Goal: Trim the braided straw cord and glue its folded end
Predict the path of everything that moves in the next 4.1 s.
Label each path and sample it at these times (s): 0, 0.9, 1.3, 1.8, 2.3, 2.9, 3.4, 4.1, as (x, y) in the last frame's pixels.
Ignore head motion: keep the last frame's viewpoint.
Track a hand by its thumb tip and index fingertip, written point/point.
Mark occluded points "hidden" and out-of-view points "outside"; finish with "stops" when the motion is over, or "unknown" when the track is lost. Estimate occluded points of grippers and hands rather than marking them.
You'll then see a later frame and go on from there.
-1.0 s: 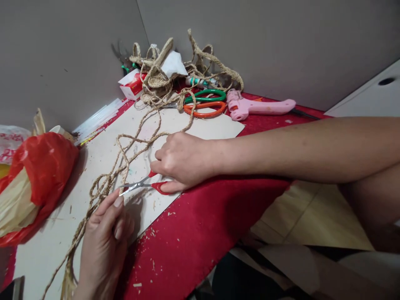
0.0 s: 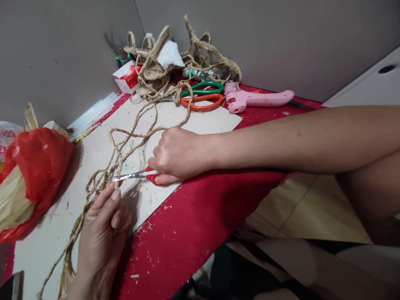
small red-handled scissors: (141, 174) (140, 176) (124, 152) (132, 116) (135, 110) (140, 129) (114, 166) (125, 160)
long braided straw cord: (117, 183) (117, 182) (135, 188) (146, 189) (130, 181) (122, 182) (144, 190) (151, 185)
left hand: (124, 192)/(120, 185) (124, 192)/(121, 185) (135, 199)/(133, 190) (143, 205)/(140, 209) (121, 200)/(126, 196) (121, 195)/(120, 193) (144, 204)/(139, 194) (159, 197)/(156, 196)
right hand: (155, 177)/(163, 165) (153, 176)/(164, 169) (121, 179)/(143, 182) (114, 120)/(152, 132) (122, 119)/(132, 141) (131, 163)/(133, 152) (127, 177)/(130, 174) (132, 175)/(146, 173)

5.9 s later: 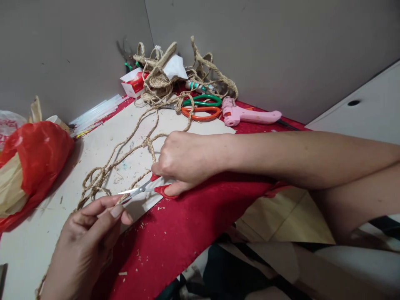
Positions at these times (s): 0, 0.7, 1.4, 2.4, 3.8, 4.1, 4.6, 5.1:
small red-handled scissors: (149, 187) (149, 194) (147, 191) (151, 195) (125, 150) (124, 144) (97, 148) (82, 145)
long braided straw cord: (124, 197) (130, 204) (129, 205) (134, 205) (139, 192) (135, 189) (115, 194) (85, 183)
left hand: (125, 212)/(120, 202) (127, 213)/(126, 217) (128, 212)/(124, 210) (136, 210)/(135, 209) (139, 205)/(140, 202) (134, 205)/(140, 202) (107, 220)/(120, 211) (91, 195)/(96, 189)
right hand: (165, 192)/(166, 173) (167, 195)/(173, 178) (165, 195)/(169, 179) (166, 198)/(171, 183) (135, 162)/(141, 160) (133, 156)/(136, 152) (106, 159)/(111, 149) (89, 161)/(111, 154)

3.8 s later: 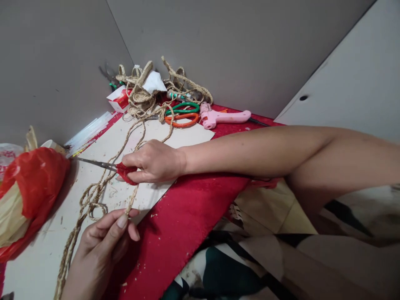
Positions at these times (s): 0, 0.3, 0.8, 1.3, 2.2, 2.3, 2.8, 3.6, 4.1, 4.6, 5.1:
small red-handled scissors: (114, 167) (114, 161) (90, 168) (74, 169) (126, 198) (127, 197) (126, 191) (127, 193) (126, 191) (125, 193) (124, 188)
long braided straw cord: (131, 204) (127, 201) (108, 209) (80, 202) (100, 207) (100, 207) (96, 207) (100, 207) (97, 207) (101, 205) (102, 205)
left hand: (131, 217)/(133, 214) (126, 218)/(133, 213) (101, 235)/(115, 224) (88, 213)/(93, 207) (103, 216)/(103, 210) (104, 216)/(104, 211) (100, 218)/(99, 208) (102, 216)/(102, 204) (98, 215)/(101, 203) (100, 215)/(104, 203) (100, 216)/(105, 202)
right hand: (123, 177)/(130, 174) (123, 171)/(126, 166) (98, 177)/(103, 167) (81, 182)/(102, 173) (136, 203)/(145, 189) (137, 202)/(147, 191) (134, 197)/(143, 184) (135, 198)/(145, 188) (135, 196)/(145, 187) (135, 199)/(145, 191) (132, 193)/(144, 188)

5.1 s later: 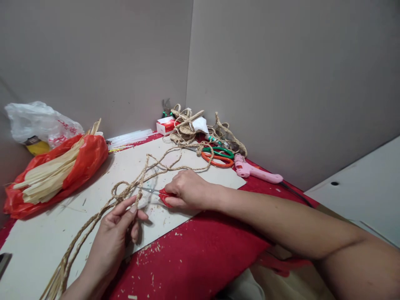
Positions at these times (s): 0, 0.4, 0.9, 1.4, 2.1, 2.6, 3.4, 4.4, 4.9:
small red-handled scissors: (157, 193) (157, 201) (156, 202) (155, 203) (155, 202) (156, 199) (157, 184) (169, 167) (155, 200)
long braided straw cord: (138, 197) (138, 200) (136, 198) (135, 198) (136, 201) (136, 202) (135, 203) (154, 205) (137, 198)
left hand: (137, 206)/(138, 197) (138, 207)/(138, 197) (138, 203)/(141, 205) (137, 206)/(134, 205) (140, 208)/(133, 207) (141, 209)/(133, 209) (139, 209)/(131, 212) (151, 222)/(148, 216) (140, 208)/(138, 202)
right hand: (165, 200)/(174, 200) (165, 207)/(173, 201) (164, 210)/(172, 203) (164, 210)/(172, 203) (163, 209)/(170, 199) (163, 207)/(172, 201) (157, 201)/(170, 204) (156, 179)/(165, 183) (162, 212)/(170, 197)

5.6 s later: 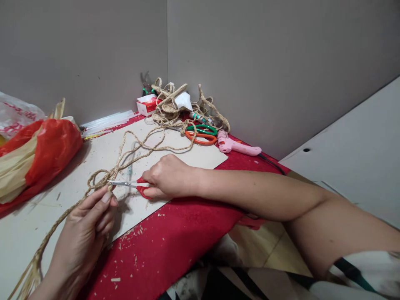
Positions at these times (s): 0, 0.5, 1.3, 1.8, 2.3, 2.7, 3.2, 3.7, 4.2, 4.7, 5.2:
small red-handled scissors: (134, 185) (134, 185) (133, 186) (133, 187) (130, 181) (136, 155) (144, 145) (146, 143) (143, 145) (145, 141) (149, 133)
long braided straw cord: (111, 185) (114, 184) (117, 185) (116, 187) (113, 186) (120, 183) (129, 187) (125, 188) (123, 186) (133, 190) (134, 188)
left hand: (116, 198)/(112, 190) (120, 198)/(112, 188) (120, 195)/(113, 187) (119, 196)/(113, 189) (117, 198)/(107, 189) (119, 204)/(111, 195) (128, 201)/(123, 199) (128, 201)/(116, 185) (121, 200)/(119, 200) (131, 201)/(131, 198) (133, 206)/(134, 196)
right hand: (142, 190)/(152, 183) (142, 193)/(152, 183) (142, 193)/(151, 186) (142, 198)/(155, 190) (141, 188)/(151, 186) (128, 169)/(139, 181) (133, 151)/(131, 166) (133, 153)/(136, 168) (133, 160)/(131, 171) (134, 152)/(134, 166) (138, 137)/(138, 154)

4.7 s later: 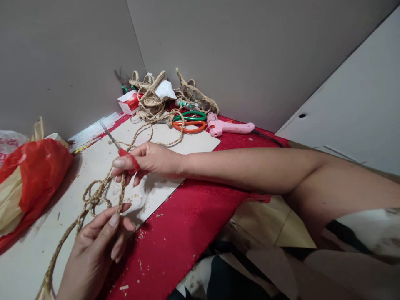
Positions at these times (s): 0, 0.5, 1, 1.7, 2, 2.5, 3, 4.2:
small red-handled scissors: (121, 150) (125, 139) (128, 132) (128, 127) (128, 133) (123, 196) (122, 188) (113, 171)
long braided straw cord: (121, 202) (121, 200) (119, 200) (112, 196) (106, 198) (106, 198) (102, 200) (111, 207)
left hand: (121, 214)/(124, 209) (123, 219)/(125, 207) (118, 223)/(123, 218) (116, 216)/(112, 214) (112, 210)/(107, 212) (109, 211)/(102, 206) (107, 210)/(98, 204) (127, 216)/(112, 203)
right hand: (110, 165)/(115, 178) (113, 147)/(120, 163) (115, 138)/(121, 155) (115, 135)/(118, 150) (114, 147)/(131, 156) (134, 204)/(141, 187) (135, 192)/(145, 185) (110, 192)/(117, 188)

